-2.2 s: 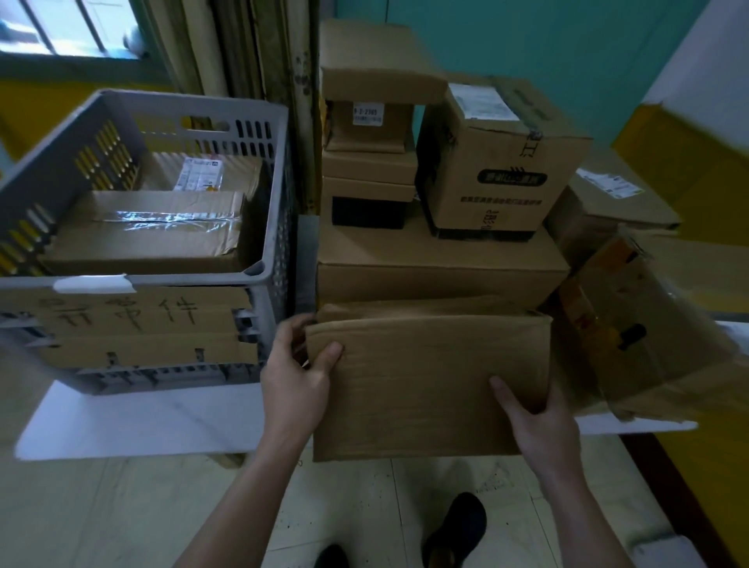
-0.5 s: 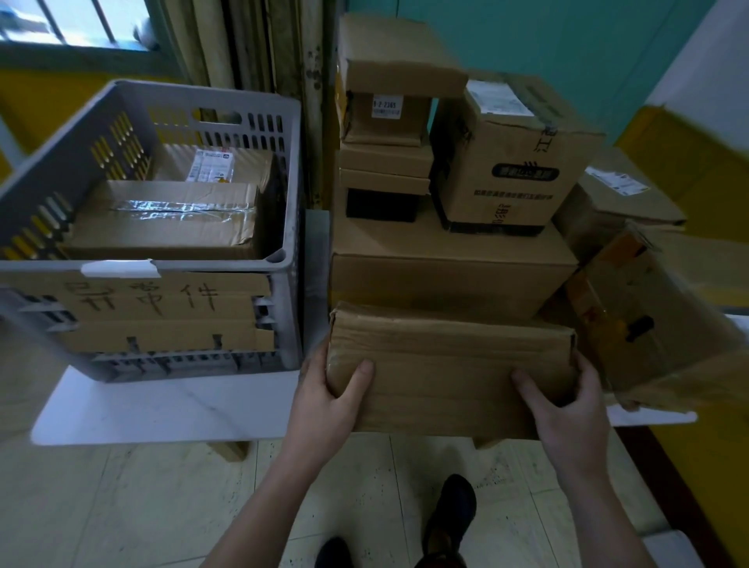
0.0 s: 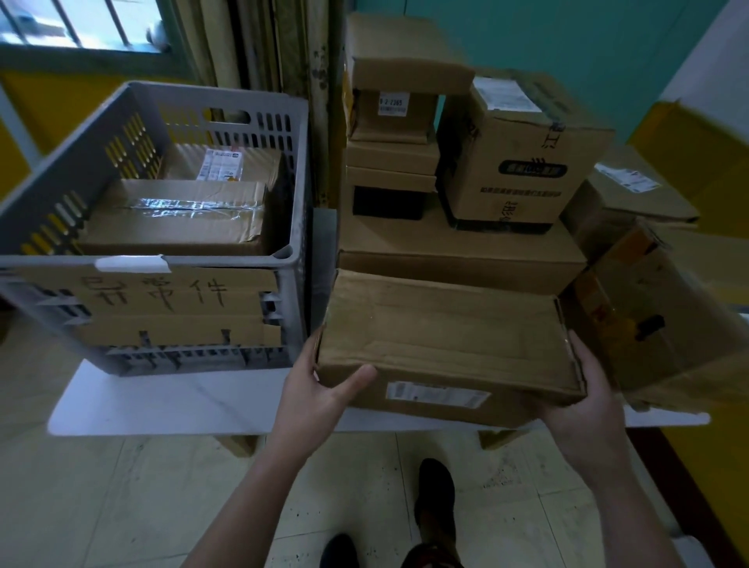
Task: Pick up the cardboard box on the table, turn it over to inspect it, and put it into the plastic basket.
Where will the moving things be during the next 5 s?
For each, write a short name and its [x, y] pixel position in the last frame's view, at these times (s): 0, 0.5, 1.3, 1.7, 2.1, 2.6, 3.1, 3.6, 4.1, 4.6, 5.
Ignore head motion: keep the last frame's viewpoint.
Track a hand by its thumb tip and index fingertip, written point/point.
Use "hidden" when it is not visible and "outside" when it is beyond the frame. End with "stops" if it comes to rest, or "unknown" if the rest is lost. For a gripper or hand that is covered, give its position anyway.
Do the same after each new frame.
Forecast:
taped cardboard box with shipping label: [448, 348] [464, 368] [437, 393] [450, 419] [442, 437] [421, 395] [448, 366] [444, 387] [436, 429] [441, 425] [456, 421]
left hand: [380, 366]/[342, 325] [348, 319]/[360, 321] [394, 326]/[398, 325] [399, 364]/[405, 354] [389, 382]/[395, 378] [365, 336]/[374, 345] [434, 418]/[393, 324] [439, 356]/[407, 322] [428, 322]/[408, 327] [432, 325]/[410, 321] [434, 346]/[406, 318]
right hand: [501, 393]/[559, 326] [545, 342]/[574, 325] [511, 328]/[494, 322] [477, 374]/[481, 344] [462, 382]/[471, 369] [459, 452]/[454, 388] [447, 418]/[490, 345] [462, 383]/[471, 373] [466, 362]/[476, 363] [476, 362]/[485, 349] [497, 361]/[503, 363]

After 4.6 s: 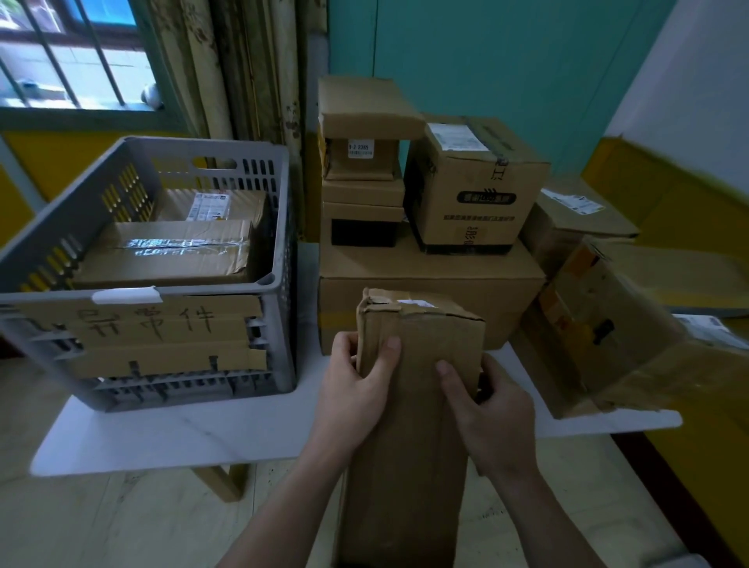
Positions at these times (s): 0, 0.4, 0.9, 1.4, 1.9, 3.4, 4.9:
taped cardboard box with shipping label: [412, 424] [426, 421] [425, 419] [413, 434] [418, 412] [441, 365] [463, 379]
left hand: [398, 334]/[381, 333] [401, 352]/[378, 331] [407, 379]/[387, 329] [370, 358]/[384, 380] [407, 359]/[373, 336] [453, 407]/[387, 327] [364, 339]/[345, 339]
right hand: [438, 363]/[449, 354] [459, 364]/[465, 365] [474, 338]/[463, 355] [436, 489]/[432, 361] [430, 364]/[451, 321] [449, 416]/[484, 306] [471, 354]/[477, 307]

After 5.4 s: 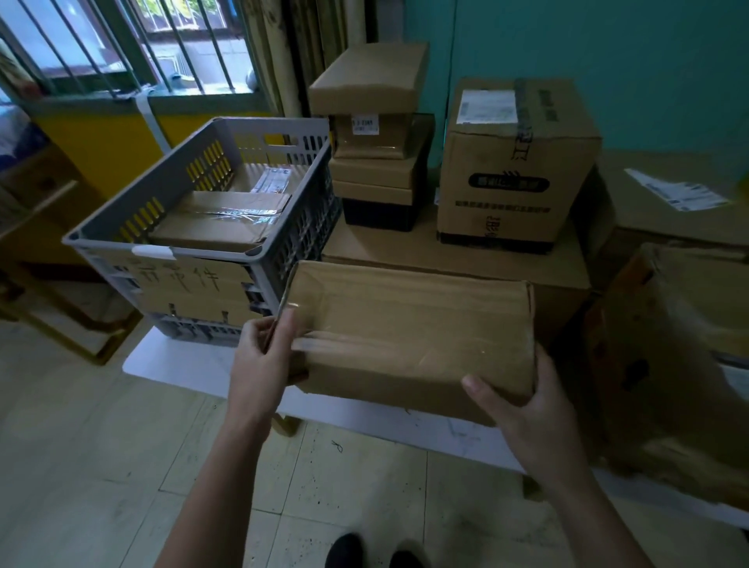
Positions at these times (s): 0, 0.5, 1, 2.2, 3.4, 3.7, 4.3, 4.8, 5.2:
taped cardboard box with shipping label: [410, 340] [414, 349] [418, 364] [417, 373] [391, 376] [379, 369] [365, 337] [361, 334] [337, 313]
left hand: [296, 306]/[292, 320] [304, 305]/[297, 317] [314, 303]/[272, 304] [354, 336]/[283, 307] [319, 348]/[300, 307] [297, 334]/[281, 289] [277, 295]/[282, 284] [277, 324]/[274, 267] [231, 286]/[234, 250]
right hand: [464, 382]/[509, 326] [490, 366]/[531, 313] [456, 384]/[501, 315] [477, 381]/[518, 326] [478, 389]/[509, 334] [471, 364]/[507, 319] [432, 378]/[496, 340] [438, 366]/[519, 330] [441, 342]/[493, 322]

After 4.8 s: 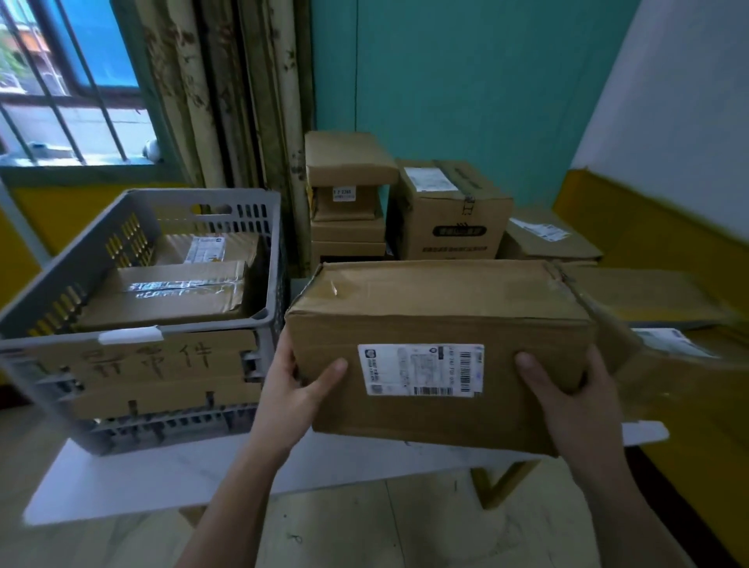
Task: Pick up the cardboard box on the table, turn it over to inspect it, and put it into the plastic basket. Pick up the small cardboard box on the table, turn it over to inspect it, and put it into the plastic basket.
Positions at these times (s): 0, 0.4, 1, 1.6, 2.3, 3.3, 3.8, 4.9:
taped cardboard box with shipping label: [438, 351] [430, 334] [293, 232] [159, 211] [170, 203] [216, 226] [212, 230] [195, 214]
left hand: [351, 365]/[318, 318] [314, 336]/[288, 307] [104, 264]/[81, 246] outside [46, 195]/[34, 202] [125, 216]/[107, 222] [133, 212]/[131, 210] [166, 204]/[154, 183]
right hand: [520, 352]/[549, 318] [513, 335]/[538, 315] [397, 246]/[405, 218] [257, 193]/[242, 195] [236, 177]/[235, 185] [244, 212]/[251, 209] [237, 213]/[246, 213] [186, 211]/[208, 176]

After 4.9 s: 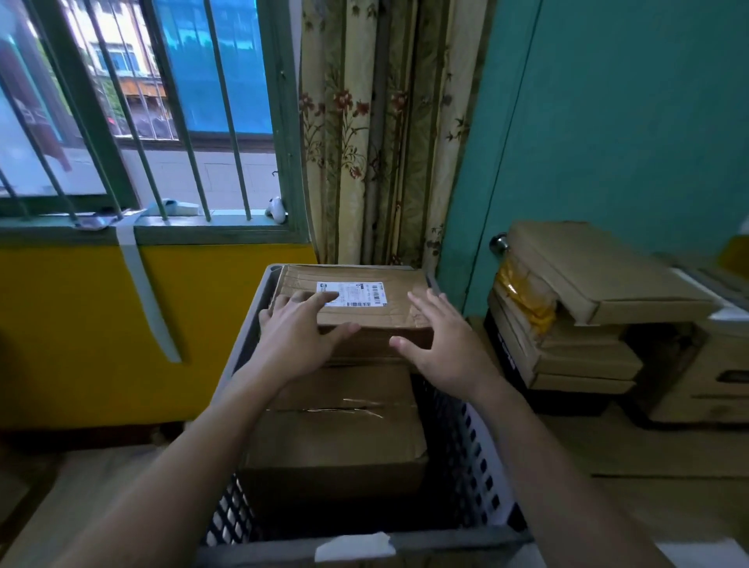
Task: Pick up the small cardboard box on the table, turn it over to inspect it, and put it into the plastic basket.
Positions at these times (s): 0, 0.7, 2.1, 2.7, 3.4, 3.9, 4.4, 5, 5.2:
taped cardboard box with shipping label: [353, 307] [384, 330] stops
small flat plain cardboard box: [603, 273] [603, 273] [672, 410] [669, 506] outside outside outside stops
left hand: [357, 319]/[334, 284] [688, 402]/[602, 326] [708, 478]/[663, 426] outside/[628, 530] outside outside outside outside outside
right hand: [389, 335]/[409, 284] [724, 426]/outside outside outside outside outside outside outside outside

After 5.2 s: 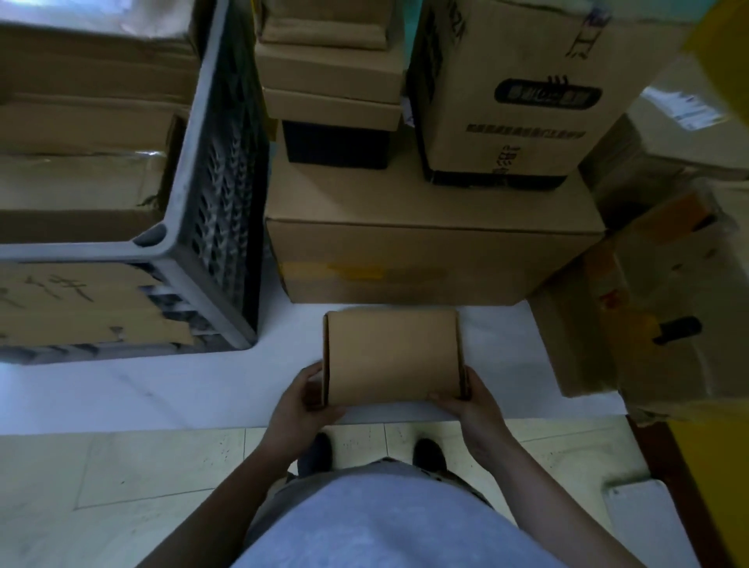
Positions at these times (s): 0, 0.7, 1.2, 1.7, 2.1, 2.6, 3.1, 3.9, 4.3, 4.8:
small flat plain cardboard box: [393, 357] [409, 342] [375, 326] [363, 334] [369, 330] [368, 332] [378, 368] [370, 367] [375, 355] [366, 356]
left hand: [351, 410]/[331, 364] [354, 395]/[328, 349] [328, 384]/[289, 321] [285, 340]/[306, 342] [267, 322]/[310, 331] [285, 343]/[313, 347] [320, 382]/[299, 318] [318, 404]/[302, 321] [313, 380]/[304, 322] [312, 371]/[311, 341]
right hand: [425, 396]/[439, 364] [457, 381]/[477, 332] [427, 370]/[466, 319] [443, 362]/[427, 354] [451, 357]/[431, 347] [448, 350]/[427, 338] [461, 343]/[446, 335] [421, 366]/[437, 330] [434, 351]/[454, 315] [410, 352]/[433, 314]

